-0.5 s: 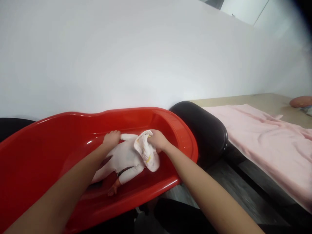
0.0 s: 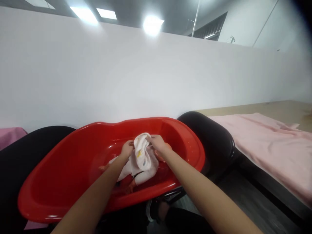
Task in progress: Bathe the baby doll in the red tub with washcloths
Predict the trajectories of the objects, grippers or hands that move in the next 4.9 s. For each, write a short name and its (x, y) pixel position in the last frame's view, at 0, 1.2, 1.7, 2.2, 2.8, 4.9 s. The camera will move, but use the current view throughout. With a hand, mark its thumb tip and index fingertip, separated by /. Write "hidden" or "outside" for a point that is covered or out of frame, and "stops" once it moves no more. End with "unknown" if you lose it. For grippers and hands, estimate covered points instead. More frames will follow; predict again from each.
white washcloth: (143, 151) (147, 133) (135, 143) (135, 144) (134, 146) (136, 147)
right hand: (145, 136)/(146, 140) (142, 130)/(140, 125) (134, 151)/(129, 146) (137, 149)/(132, 145) (139, 149)/(136, 145) (136, 150)/(136, 148)

